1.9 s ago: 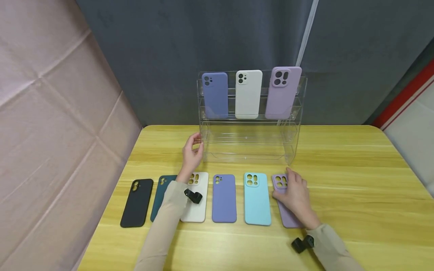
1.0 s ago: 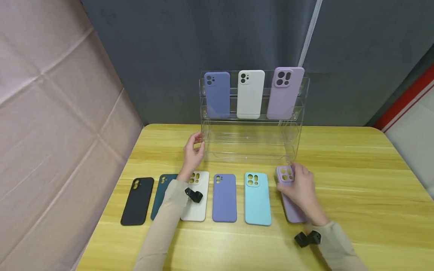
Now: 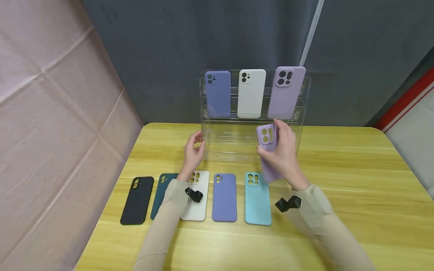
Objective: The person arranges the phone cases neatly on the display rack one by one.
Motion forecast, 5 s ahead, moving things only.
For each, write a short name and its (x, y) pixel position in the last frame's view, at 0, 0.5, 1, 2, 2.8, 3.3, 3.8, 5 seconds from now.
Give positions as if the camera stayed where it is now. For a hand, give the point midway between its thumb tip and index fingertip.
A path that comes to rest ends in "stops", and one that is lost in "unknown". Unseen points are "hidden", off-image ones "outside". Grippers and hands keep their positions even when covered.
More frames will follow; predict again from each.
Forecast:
light purple phone case: (270, 153) (254, 134) (238, 114) (225, 115) (220, 117) stops
right hand: (268, 134) (251, 114) (236, 96) (223, 98) (217, 101) (216, 101) (218, 110) (246, 149)

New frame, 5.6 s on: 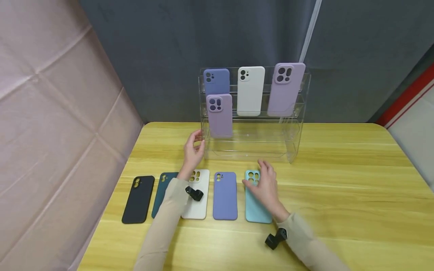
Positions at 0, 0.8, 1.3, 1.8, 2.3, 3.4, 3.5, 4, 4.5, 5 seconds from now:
light turquoise phone case: (258, 196) (258, 198) (260, 190) (260, 174) (261, 158) (254, 113) (254, 109) (253, 106) (251, 113) (251, 115)
right hand: (252, 171) (251, 178) (254, 171) (258, 156) (260, 140) (254, 94) (253, 91) (251, 90) (247, 99) (245, 101)

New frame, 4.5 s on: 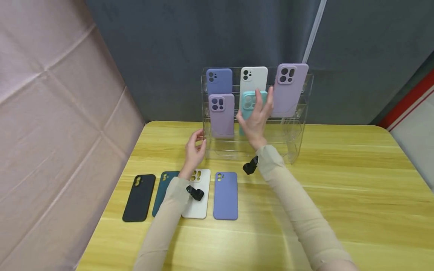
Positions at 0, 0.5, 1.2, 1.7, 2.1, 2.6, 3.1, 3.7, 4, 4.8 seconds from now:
left hand: (204, 135) (204, 135) (203, 135) (203, 135) (204, 135) (204, 135) (203, 135) (204, 135) (204, 135) (170, 152)
right hand: (249, 99) (248, 101) (248, 100) (260, 105) (279, 110) (304, 117) (307, 129) (305, 131) stops

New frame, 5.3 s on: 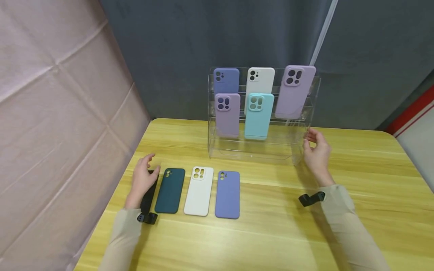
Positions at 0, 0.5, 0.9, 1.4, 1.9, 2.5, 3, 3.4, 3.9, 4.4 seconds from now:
black phone case: (145, 193) (145, 193) (144, 193) (144, 193) (148, 185) (164, 172) (178, 163) (194, 160) (215, 159) (241, 150)
left hand: (155, 161) (149, 173) (149, 175) (148, 175) (151, 166) (168, 152) (184, 143) (199, 140) (223, 139) (251, 131)

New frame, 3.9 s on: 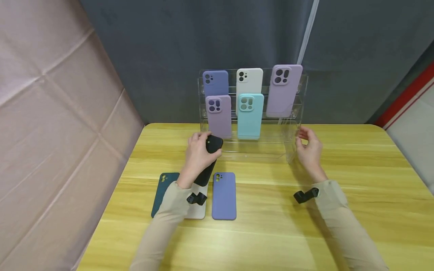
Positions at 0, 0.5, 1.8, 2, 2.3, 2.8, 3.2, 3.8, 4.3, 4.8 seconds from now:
black phone case: (207, 160) (232, 150) (283, 107) (283, 108) (283, 113) (283, 117) stops
left hand: (215, 141) (243, 132) (295, 87) (294, 89) (295, 96) (295, 101) (293, 102) (293, 103) (293, 108) (286, 107)

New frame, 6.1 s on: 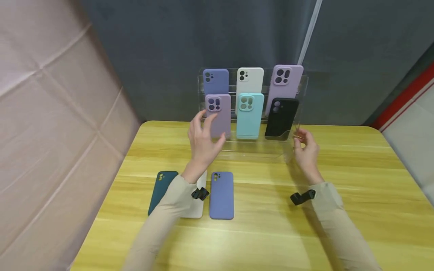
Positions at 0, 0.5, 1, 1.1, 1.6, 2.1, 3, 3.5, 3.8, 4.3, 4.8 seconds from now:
dark teal phone case: (162, 193) (162, 193) (162, 193) (162, 193) (162, 193) (162, 193) (163, 194) (167, 187) (172, 180) (184, 169) (197, 159)
left hand: (220, 124) (192, 135) (176, 147) (174, 150) (169, 168) (168, 176) (166, 178) (169, 171) (174, 164) (185, 154) (198, 143)

